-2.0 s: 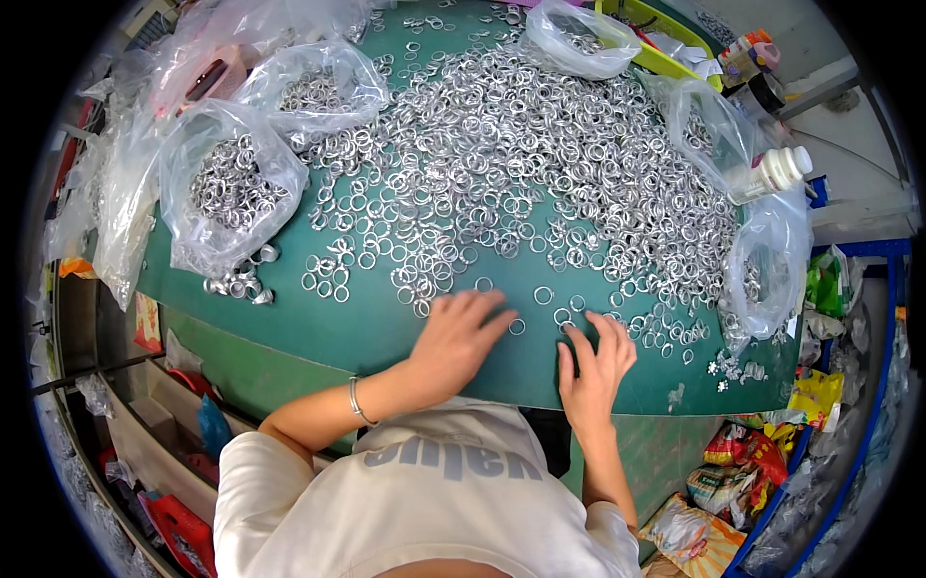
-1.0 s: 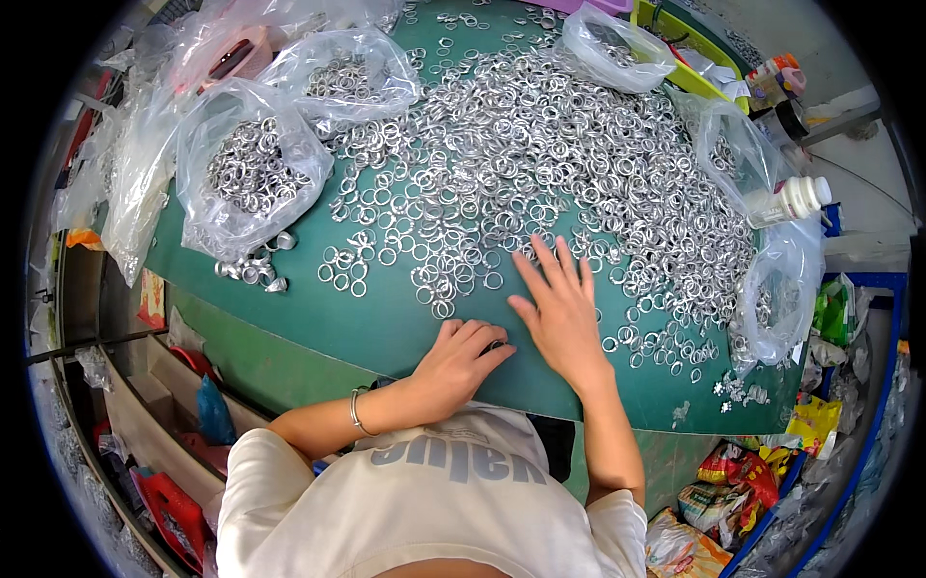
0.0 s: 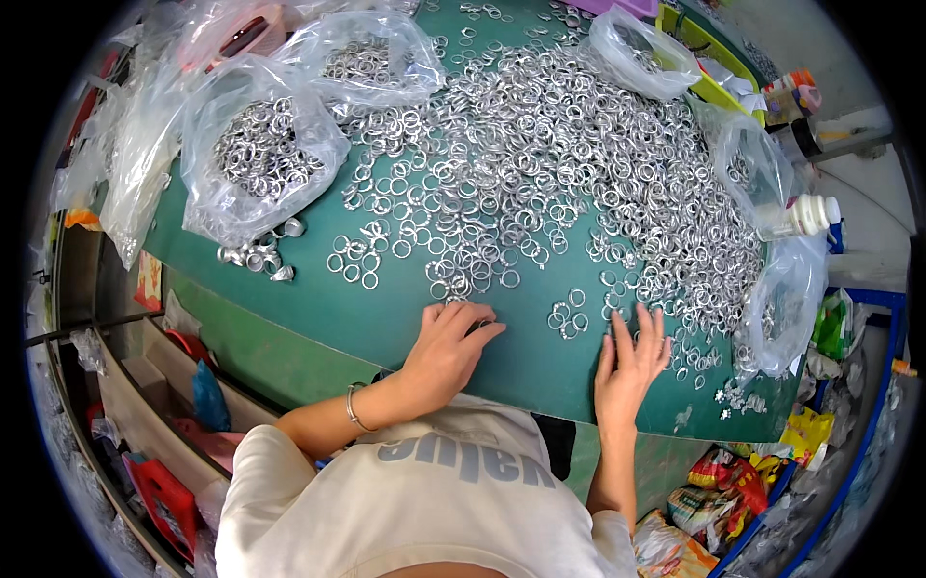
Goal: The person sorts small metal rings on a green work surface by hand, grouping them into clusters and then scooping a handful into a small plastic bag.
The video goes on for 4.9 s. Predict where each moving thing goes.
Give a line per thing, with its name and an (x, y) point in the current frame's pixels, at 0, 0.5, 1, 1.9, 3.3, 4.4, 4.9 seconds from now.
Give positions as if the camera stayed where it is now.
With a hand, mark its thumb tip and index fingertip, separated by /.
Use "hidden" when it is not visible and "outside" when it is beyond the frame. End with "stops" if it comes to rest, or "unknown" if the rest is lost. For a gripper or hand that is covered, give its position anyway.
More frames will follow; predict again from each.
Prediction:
left hand: (473, 347)/(502, 327) (470, 343)/(491, 321) (449, 290)/(461, 271) (476, 339)/(500, 309) (501, 276)/(525, 245) (468, 275)/(490, 253) (491, 330)/(532, 302)
right hand: (603, 338)/(611, 311) (526, 321)/(532, 284) (521, 274)/(530, 258) (531, 317)/(532, 289) (549, 276)/(551, 239) (514, 357)/(516, 319) (590, 299)/(598, 272)

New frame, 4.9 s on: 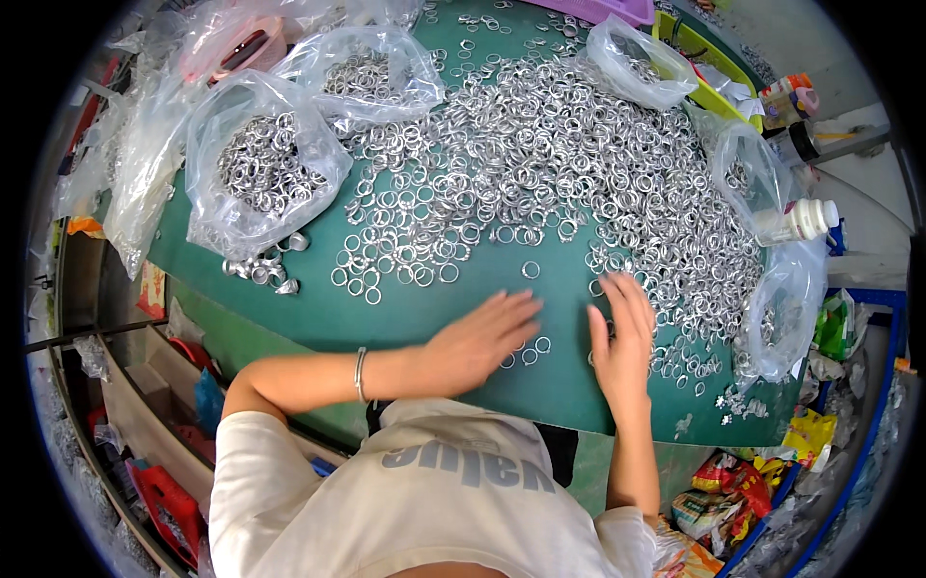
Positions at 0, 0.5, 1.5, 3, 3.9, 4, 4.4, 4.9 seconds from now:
left hand: (493, 342)/(533, 314) (430, 261)/(461, 225) (488, 296)/(530, 261) (474, 363)/(511, 344) (530, 403)/(578, 387) (532, 403)/(579, 387) (556, 325)/(600, 308) (569, 322)/(604, 300)
right hand: (590, 310)/(598, 284) (580, 329)/(583, 295) (540, 362)/(550, 319) (547, 420)/(566, 386) (611, 371)/(624, 350) (614, 369)/(625, 348) (629, 347)/(641, 327) (615, 332)/(623, 312)

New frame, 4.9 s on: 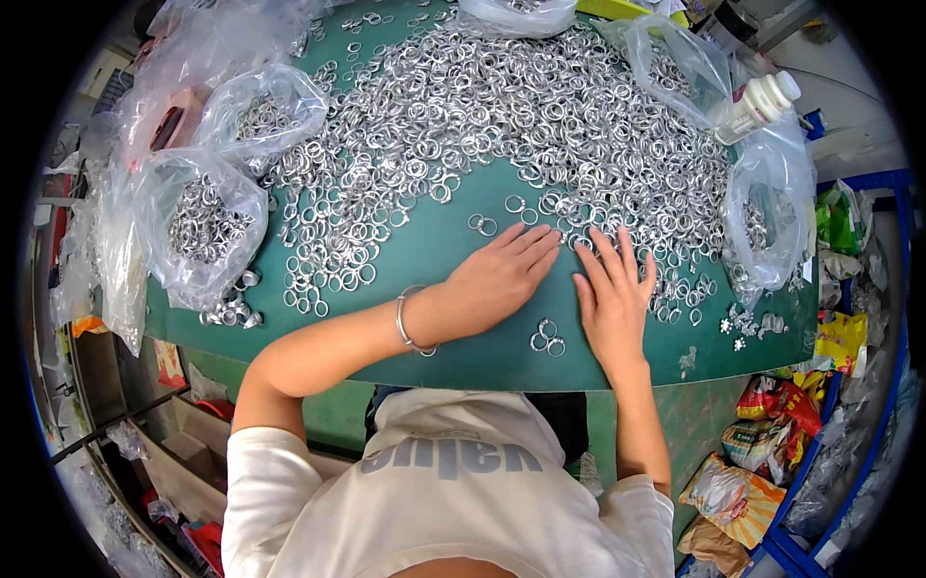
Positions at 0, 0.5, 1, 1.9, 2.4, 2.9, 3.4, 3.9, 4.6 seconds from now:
decorated silver ring: (556, 347) (556, 347) (556, 347) (556, 347) (556, 347) (556, 358) (556, 372) stops
decorated silver ring: (538, 342) (538, 342) (538, 342) (538, 342) (538, 342) (538, 342) (538, 342) (540, 342) (519, 335)
left hand: (522, 280)/(553, 247) (507, 307)/(547, 279) (497, 253)/(511, 240) (491, 224)/(515, 206) (543, 314)/(569, 298) (534, 262)/(552, 243) (530, 337)/(554, 323) (516, 363)/(529, 347) (504, 345)/(511, 330)
right hand: (579, 278)/(581, 254) (598, 284)/(596, 265) (606, 282)/(610, 263) (599, 306)/(597, 291) (585, 329)/(582, 307) (561, 337)/(566, 322) (598, 311)/(600, 298) (587, 331)/(593, 318) (562, 313)/(564, 296)

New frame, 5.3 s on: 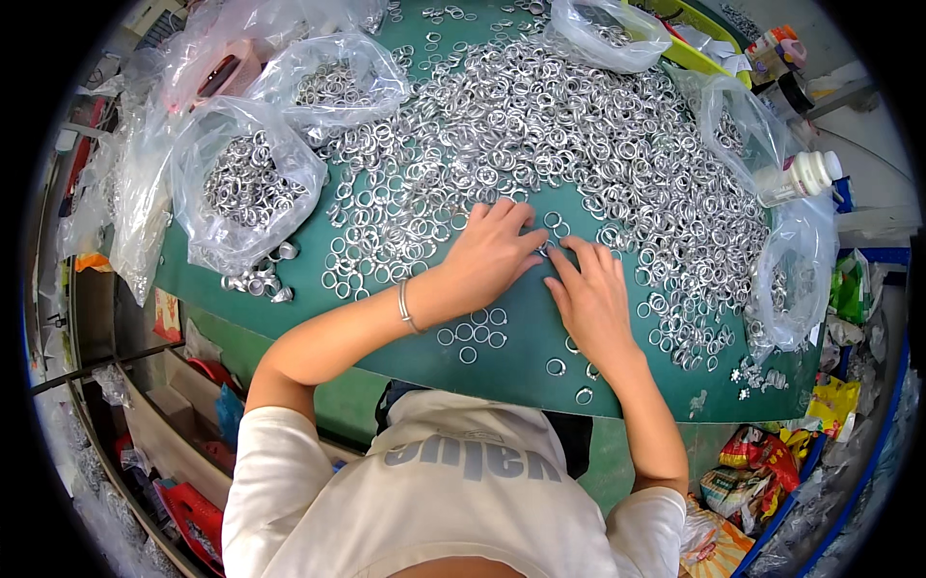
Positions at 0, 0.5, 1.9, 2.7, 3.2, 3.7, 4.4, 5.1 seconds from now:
left hand: (524, 257)/(542, 238) (535, 246)/(554, 221) (498, 314)/(520, 282) (477, 295)/(511, 253) (623, 304)/(643, 295) (554, 343)/(578, 329) (607, 318)/(637, 308) (664, 334)/(679, 326)
right hand: (552, 288)/(554, 257) (589, 284)/(595, 254) (615, 352)/(611, 326) (658, 356)/(672, 337) (647, 311)/(657, 296) (660, 331)/(673, 316) (619, 370)/(626, 361) (640, 375)/(654, 371)

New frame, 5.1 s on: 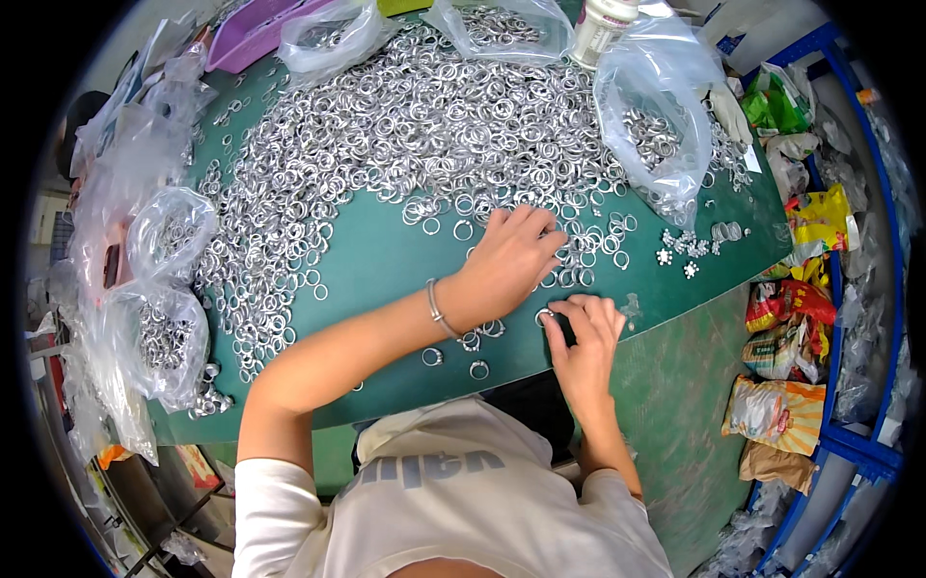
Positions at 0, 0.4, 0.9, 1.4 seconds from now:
left hand: (548, 262)/(559, 245) (492, 202)/(500, 189) (555, 257)/(563, 248) (553, 258)/(560, 247)
right hand: (549, 315)/(559, 304) (624, 276)/(627, 263) (575, 302)/(587, 280) (584, 255)/(584, 236)

